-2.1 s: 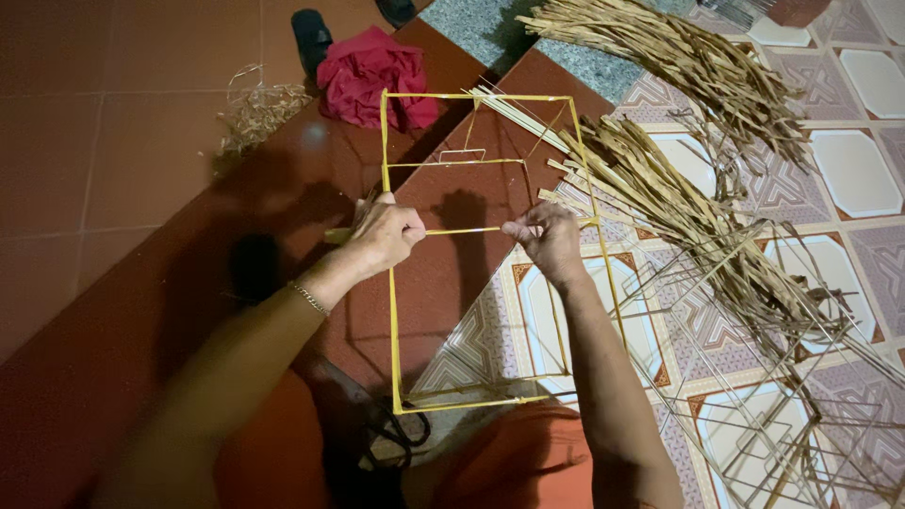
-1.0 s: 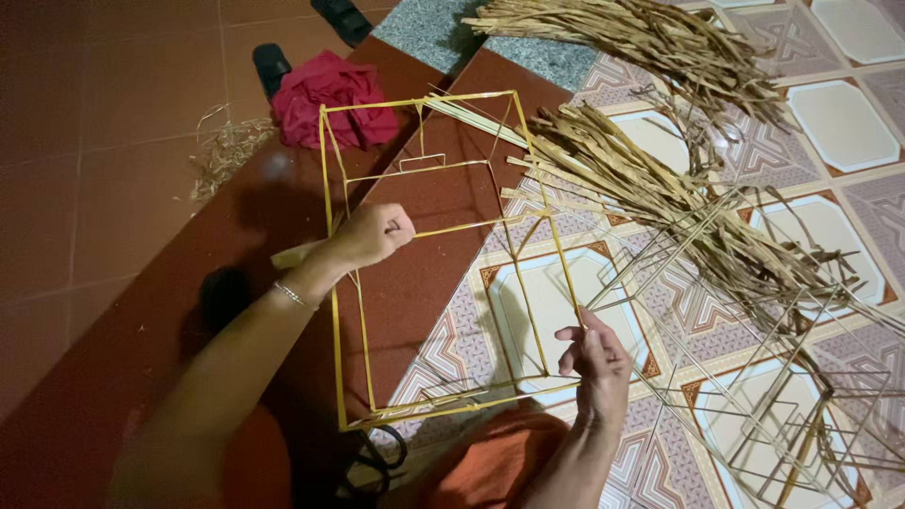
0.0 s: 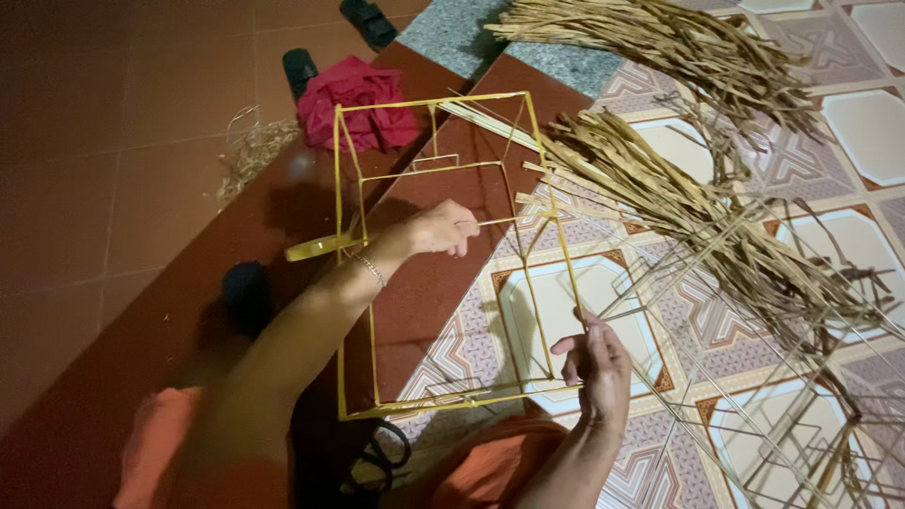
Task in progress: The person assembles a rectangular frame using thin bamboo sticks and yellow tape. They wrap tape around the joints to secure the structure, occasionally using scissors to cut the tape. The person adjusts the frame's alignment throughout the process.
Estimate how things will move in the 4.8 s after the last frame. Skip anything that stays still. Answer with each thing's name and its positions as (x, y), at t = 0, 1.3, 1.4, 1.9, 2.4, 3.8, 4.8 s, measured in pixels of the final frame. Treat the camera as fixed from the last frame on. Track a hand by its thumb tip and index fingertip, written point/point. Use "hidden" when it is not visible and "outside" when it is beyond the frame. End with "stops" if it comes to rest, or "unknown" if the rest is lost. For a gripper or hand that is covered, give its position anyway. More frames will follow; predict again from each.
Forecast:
roll of yellow tape: (317, 247) (317, 247) (317, 247) (317, 247) (317, 247) (317, 247) (333, 237)
left hand: (474, 225)/(477, 234) (546, 214)/(546, 218) (542, 216)/(545, 221) (532, 245)/(539, 223) (559, 232)/(560, 235) (585, 302)/(582, 314) (324, 222)/(329, 229)

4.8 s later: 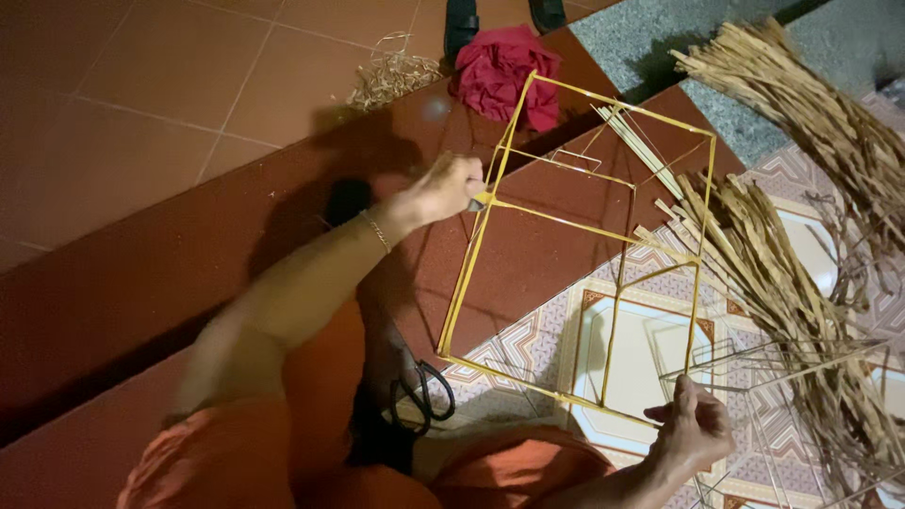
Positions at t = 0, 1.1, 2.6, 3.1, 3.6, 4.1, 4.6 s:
yellow-taped rectangular frame: (580, 252) (575, 256) (564, 259) (568, 252) (572, 245) (556, 254) (567, 262)
roll of yellow tape: (472, 199) (464, 219) (470, 209) (470, 209) (478, 204) (465, 212) (465, 228)
left hand: (472, 182)/(472, 190) (486, 199)/(492, 192) (519, 156)/(521, 165) (517, 155)/(498, 169) (486, 200)/(486, 187) (456, 216)/(447, 210) (473, 201)/(460, 217)
right hand: (687, 380)/(685, 388) (656, 343)/(675, 338) (469, 289)/(466, 285) (474, 280)/(465, 299) (487, 254)/(484, 248) (503, 230)/(522, 234) (499, 212)/(516, 222)

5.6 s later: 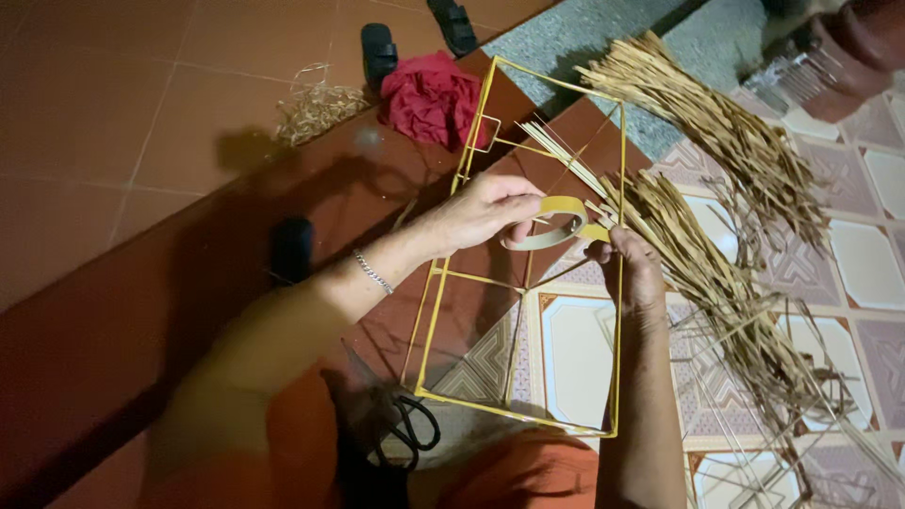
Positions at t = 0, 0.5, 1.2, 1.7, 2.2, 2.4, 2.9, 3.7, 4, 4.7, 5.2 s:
yellow-taped rectangular frame: (526, 254) (525, 255) (517, 259) (519, 257) (520, 250) (518, 254) (518, 263) (521, 267) (517, 268) (518, 244) (535, 235)
roll of yellow tape: (544, 223) (495, 209) (429, 184) (402, 180) (406, 170) (402, 175) (420, 210) (447, 264) (442, 271) (468, 255) (487, 244)
left hand: (539, 201)/(544, 214) (528, 182)/(513, 193) (465, 202)/(440, 180) (462, 201)/(461, 203) (481, 191)/(476, 188) (472, 203)/(467, 197) (482, 238)/(465, 232) (493, 239)/(485, 239) (490, 247)/(469, 242) (498, 219)/(481, 225) (494, 231)/(499, 206)
right hand: (619, 229)/(606, 237) (611, 242)/(612, 227) (606, 241)/(610, 226) (594, 234)/(598, 232) (601, 227)/(610, 233) (590, 236)/(600, 232) (601, 228)/(583, 224) (603, 230)/(608, 232) (596, 230)/(603, 224) (628, 282)/(640, 279) (588, 400)/(561, 388)

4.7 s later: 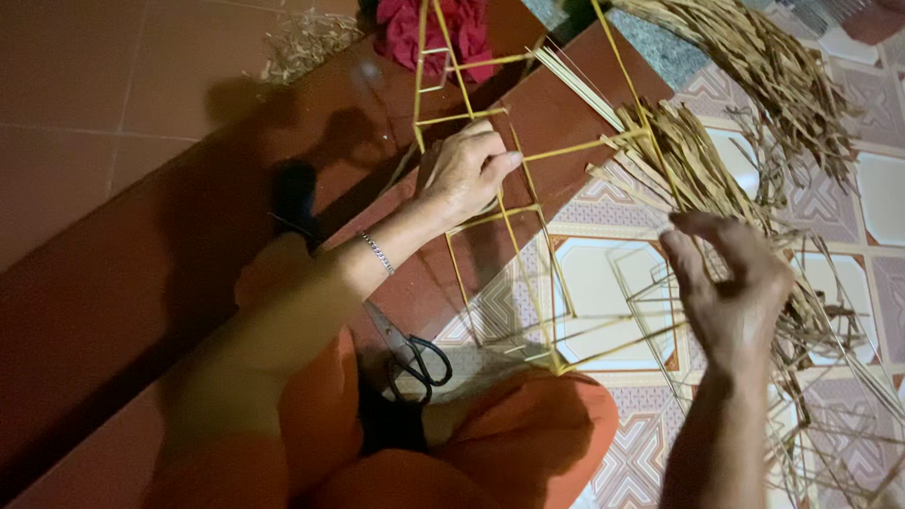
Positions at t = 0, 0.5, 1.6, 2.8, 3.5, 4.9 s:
yellow-taped rectangular frame: (540, 184) (560, 174) (584, 170) (577, 182) (568, 179) (579, 174)
roll of yellow tape: (483, 196) (504, 184) (505, 193) hidden (521, 180) hidden
left hand: (518, 155)/(498, 163) (513, 169)/(519, 140) (521, 159)/(513, 166) (549, 150)/(551, 148) (623, 124)/(613, 138) (645, 139)/(657, 85)
right hand: (665, 227)/(678, 223) (608, 352)/(579, 339) (700, 307)/(695, 274) (694, 322)/(690, 288) (689, 316)/(682, 280) (689, 318)/(684, 283)

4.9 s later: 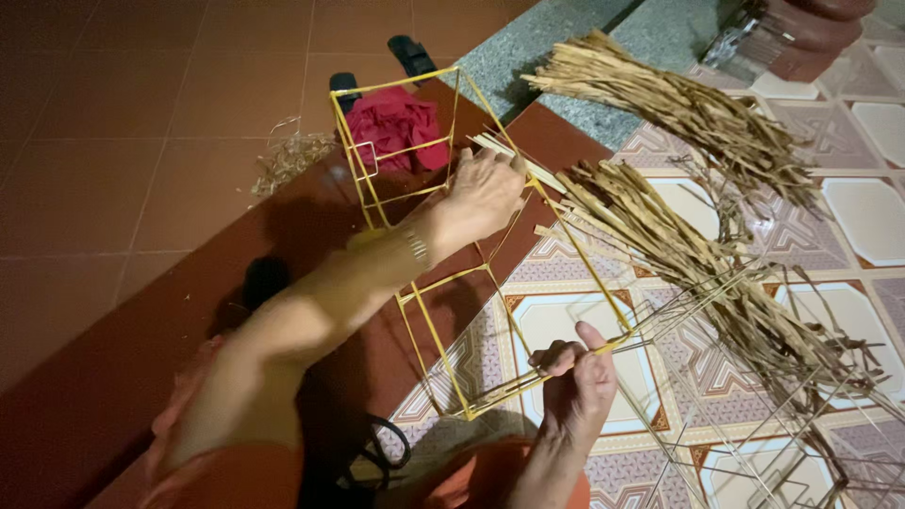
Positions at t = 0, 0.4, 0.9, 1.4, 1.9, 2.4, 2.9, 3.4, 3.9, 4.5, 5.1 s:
yellow-taped rectangular frame: (467, 238) (458, 237) (454, 242) (453, 247) (449, 245) (447, 249) (445, 244) (446, 241) (446, 248) stops
roll of yellow tape: hidden (393, 253) (387, 252) (382, 257) (368, 258) (360, 263) (363, 258) (369, 259) stops
left hand: (527, 197)/(523, 152) (401, 384)/(400, 379) (503, 230)/(497, 213) (500, 229)/(505, 228) (493, 239)/(494, 232) (489, 257)/(493, 240) (487, 254)/(494, 249) (478, 264)/(472, 246) (483, 261)/(486, 258) (473, 273)/(470, 269) (453, 276)/(456, 273)
right hand: (589, 360)/(583, 326) (586, 370)/(583, 334) (586, 377)/(578, 342) (590, 372)/(578, 343) (586, 379)/(575, 350) (585, 376)/(572, 351) (583, 379)/(572, 351) (580, 379)/(569, 350) (586, 384)/(573, 356) stops

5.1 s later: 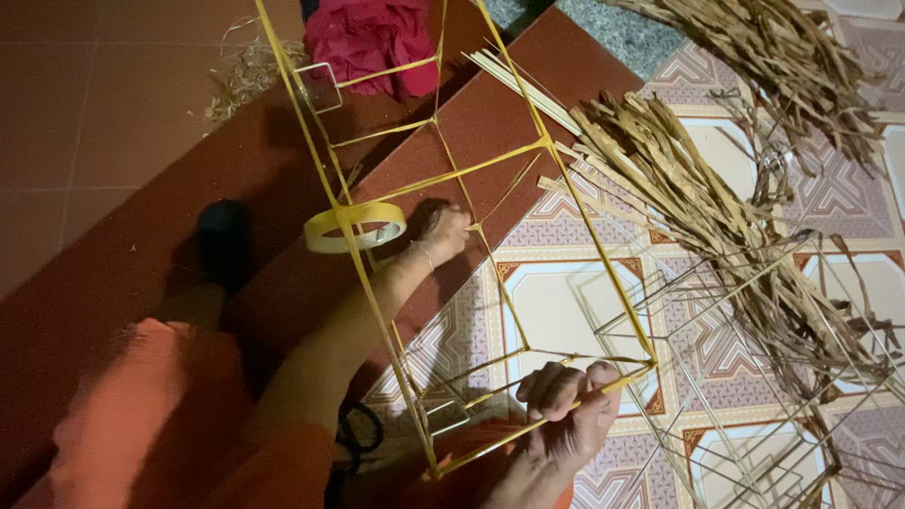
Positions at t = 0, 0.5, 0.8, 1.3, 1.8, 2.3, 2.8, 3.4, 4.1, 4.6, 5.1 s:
yellow-taped rectangular frame: (450, 206) (445, 212) (443, 215) (426, 215) (454, 214) (453, 221) (463, 217) (450, 216) (455, 211) (454, 209) (455, 193)
roll of yellow tape: (355, 228) (322, 237) (325, 233) (316, 241) (335, 235) (316, 247) (324, 248) (329, 252) (335, 250) (333, 253) (347, 234)
left hand: (459, 230)/(462, 226) (475, 232)/(475, 229) (470, 230)/(470, 234) (451, 213)/(457, 206) (436, 253)/(444, 250) (446, 247)/(445, 244) (409, 266)/(412, 264) (377, 268)/(368, 254) (397, 289)/(394, 288) (391, 284)/(397, 274) (392, 284)/(391, 262)
right hand: (606, 402)/(594, 368) (576, 413)/(576, 373) (573, 421)/(572, 392) (579, 430)/(570, 394) (590, 423)/(581, 396) (596, 430)/(595, 410) (604, 425)/(596, 409) (614, 402)/(612, 381) (611, 410)/(604, 387) (609, 401)/(605, 380) (619, 353)/(610, 332)

